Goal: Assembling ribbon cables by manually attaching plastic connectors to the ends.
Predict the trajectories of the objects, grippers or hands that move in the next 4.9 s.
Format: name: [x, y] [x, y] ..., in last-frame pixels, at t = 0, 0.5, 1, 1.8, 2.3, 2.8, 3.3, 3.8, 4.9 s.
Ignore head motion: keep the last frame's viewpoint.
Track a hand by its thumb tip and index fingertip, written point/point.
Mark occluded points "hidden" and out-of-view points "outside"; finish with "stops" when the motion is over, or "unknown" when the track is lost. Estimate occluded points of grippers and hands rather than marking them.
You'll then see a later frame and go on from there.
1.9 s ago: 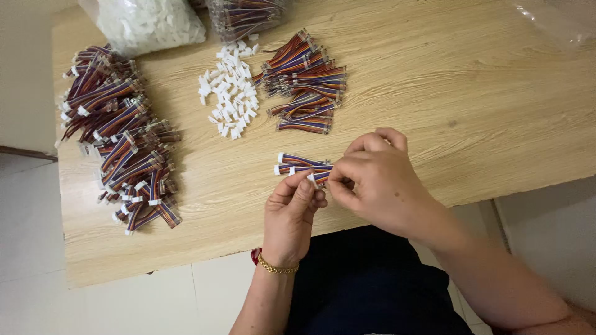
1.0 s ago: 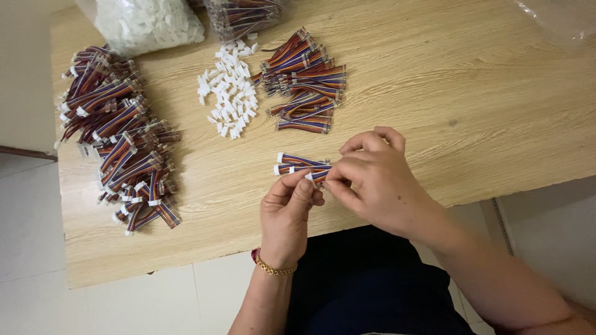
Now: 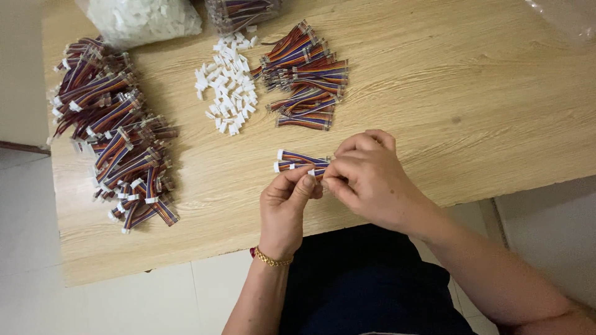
multicolored ribbon cable: [322, 171] [322, 169] [321, 157] [317, 166] stops
multicolored ribbon cable: hidden hidden hidden hidden [322, 80] [322, 65] [306, 111] [329, 166] [332, 172]
left hand: [311, 178]/[313, 167] [313, 176]/[313, 166] [291, 162]/[290, 150] [315, 166]/[309, 152] [312, 168]/[307, 152] [307, 166]/[304, 152] [304, 151]/[296, 136] [323, 185]/[326, 180] [329, 184]/[336, 181]
right hand: [325, 180]/[335, 182] [324, 176]/[334, 181] [345, 134]/[335, 121] [336, 96]/[340, 82] [345, 90]/[343, 90] [343, 59]/[344, 58] [329, 113]/[330, 106] [343, 170]/[332, 141] [339, 157]/[333, 157]

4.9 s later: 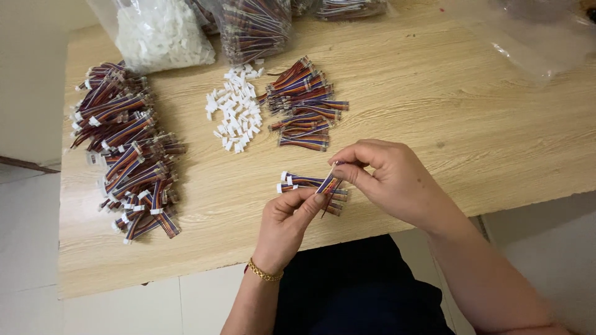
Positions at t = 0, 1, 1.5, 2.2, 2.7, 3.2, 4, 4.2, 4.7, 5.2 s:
multicolored ribbon cable: [328, 183] [337, 177] [320, 189] [318, 196] [315, 193] [319, 183] [322, 180] [325, 186] [335, 198] [330, 197]
white plastic connector: hidden hidden hidden hidden hidden [237, 148] [268, 165] [300, 185] [313, 191] [308, 195]
left hand: [325, 195]/[331, 193] [322, 198]/[328, 201] [316, 194]/[318, 198] [313, 199]/[316, 196] [307, 192]/[309, 190] [250, 155]/[234, 147] [271, 168]/[265, 164] [300, 188]/[297, 183] [308, 195]/[311, 183] [301, 196]/[307, 182]
right hand: [334, 168]/[329, 167] [354, 153]/[354, 135] [323, 188]/[316, 177] [322, 195]/[330, 199] [317, 195]/[323, 198] [317, 181]/[316, 185] [318, 181]/[318, 185] [319, 190]/[321, 195] [330, 202]/[331, 207] [329, 203]/[332, 208]

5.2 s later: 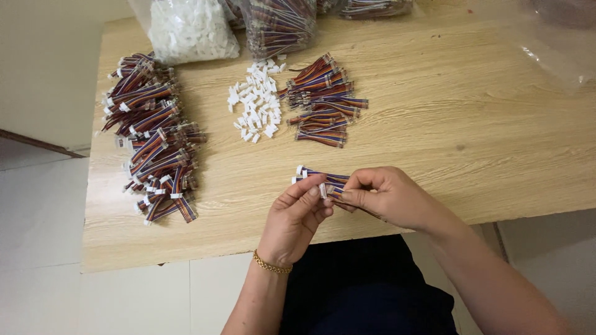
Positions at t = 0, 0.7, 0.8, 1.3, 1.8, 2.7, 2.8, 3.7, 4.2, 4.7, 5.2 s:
left hand: [316, 190]/[323, 177] [319, 192]/[329, 180] [320, 192]/[329, 180] [318, 194]/[327, 181] [319, 195]/[327, 183] [321, 197]/[327, 185] [322, 198]/[328, 185] [324, 202]/[327, 188] [328, 201]/[330, 187] stops
right hand: [344, 199]/[346, 204] [348, 200]/[353, 207] [347, 201]/[352, 208] [343, 201]/[350, 209] [342, 203]/[351, 211] [346, 202]/[353, 207] [346, 201]/[353, 206] [345, 203]/[354, 208] [347, 199]/[353, 206] stops

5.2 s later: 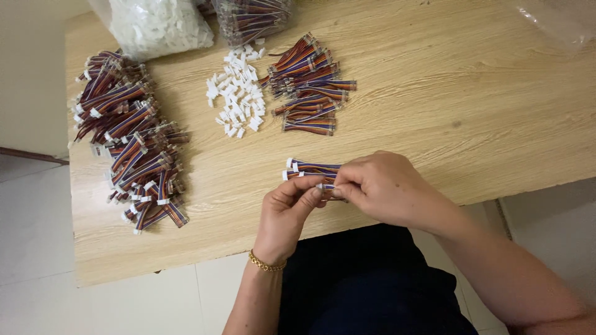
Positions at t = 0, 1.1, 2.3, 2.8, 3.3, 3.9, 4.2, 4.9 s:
multicolored ribbon cable: [332, 188] [334, 185] [327, 185] [325, 187] [336, 164] [334, 165] [334, 167] [325, 170]
white plastic connector: [320, 187] [322, 184] [316, 185] [318, 186] [309, 161] [307, 161] [308, 163] [309, 167]
left hand: [321, 191]/[322, 178] [324, 189]/[324, 179] [320, 187]/[322, 179] [320, 189]/[322, 180] [299, 175]/[308, 169] [315, 175]/[318, 177] [311, 176]/[319, 177] [312, 181]/[320, 176]
right hand: [340, 186]/[351, 195] [336, 178]/[345, 186] [331, 182]/[337, 189] [327, 185]/[340, 189] [343, 167]/[345, 177] [341, 170]/[348, 178] [343, 173]/[349, 178] [324, 177]/[329, 179]

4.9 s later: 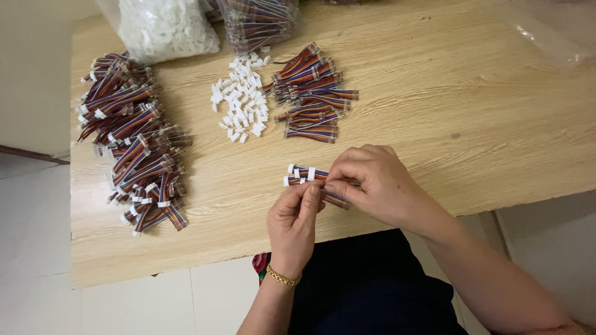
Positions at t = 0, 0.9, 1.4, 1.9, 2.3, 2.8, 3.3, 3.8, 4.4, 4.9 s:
white plastic connector: [311, 174] [319, 185] [314, 184] [314, 186] [315, 186] [316, 186] [318, 187] [318, 186] [322, 180] [297, 170]
left hand: [314, 188]/[322, 183] [316, 183]/[318, 177] [308, 184]/[315, 178] [309, 185]/[317, 178] [309, 185]/[316, 178] [311, 185]/[318, 176] [312, 186]/[319, 179] [316, 189]/[318, 179] [320, 183]/[322, 174] [295, 172]/[294, 163]
right hand: [326, 184]/[331, 186] [329, 194]/[343, 200] [332, 201]/[344, 202] [333, 193]/[343, 196] [334, 193]/[343, 196] [335, 192]/[345, 196] [336, 194]/[348, 199] [333, 191]/[343, 195] [331, 183]/[340, 190] [346, 137]/[345, 134]

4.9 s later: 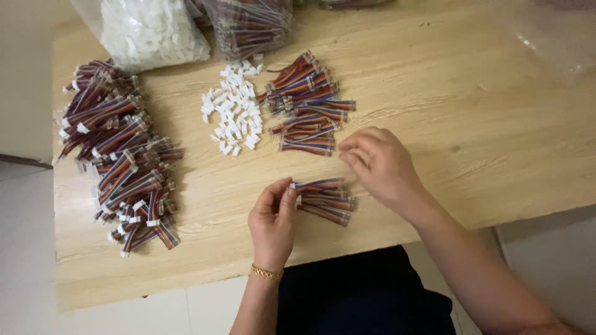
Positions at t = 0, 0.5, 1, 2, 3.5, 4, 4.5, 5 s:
multicolored ribbon cable: hidden [321, 106] [321, 103] [344, 122] [346, 192] [346, 194] [352, 190] [344, 195]
left hand: [290, 190]/[289, 180] [285, 196]/[284, 185] [286, 193]/[285, 183] [303, 165]/[315, 157] [350, 204]/[354, 205] [348, 204]/[351, 209] [337, 207]/[343, 209] [326, 209]/[329, 208]
right hand: [343, 154]/[342, 151] [339, 125]/[339, 106] [335, 117]/[335, 109] [371, 120]/[364, 114] [354, 185]/[348, 181] [355, 184]/[347, 182] [373, 171]/[369, 167] [352, 195]/[345, 186]

